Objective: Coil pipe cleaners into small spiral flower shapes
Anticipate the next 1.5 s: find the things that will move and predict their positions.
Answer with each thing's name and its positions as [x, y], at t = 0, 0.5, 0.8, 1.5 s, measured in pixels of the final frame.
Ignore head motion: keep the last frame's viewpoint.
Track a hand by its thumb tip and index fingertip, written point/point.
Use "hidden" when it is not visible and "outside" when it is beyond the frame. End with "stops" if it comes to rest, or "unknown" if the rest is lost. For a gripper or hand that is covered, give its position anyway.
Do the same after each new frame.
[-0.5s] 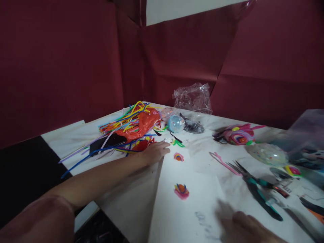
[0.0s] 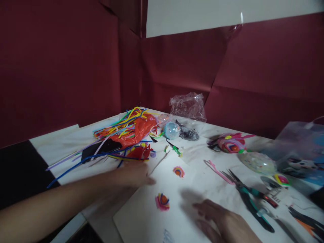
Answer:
white paper sheet with spiral flowers: [167, 207] [174, 201] [178, 203] [177, 198]
left hand: [153, 178]/[147, 176] [162, 167]/[163, 171] [173, 170]/[179, 175] [165, 211]/[165, 178]
right hand: [202, 210]/[190, 202] [198, 180]/[193, 162] [207, 194]/[198, 176] [198, 205]/[197, 183]

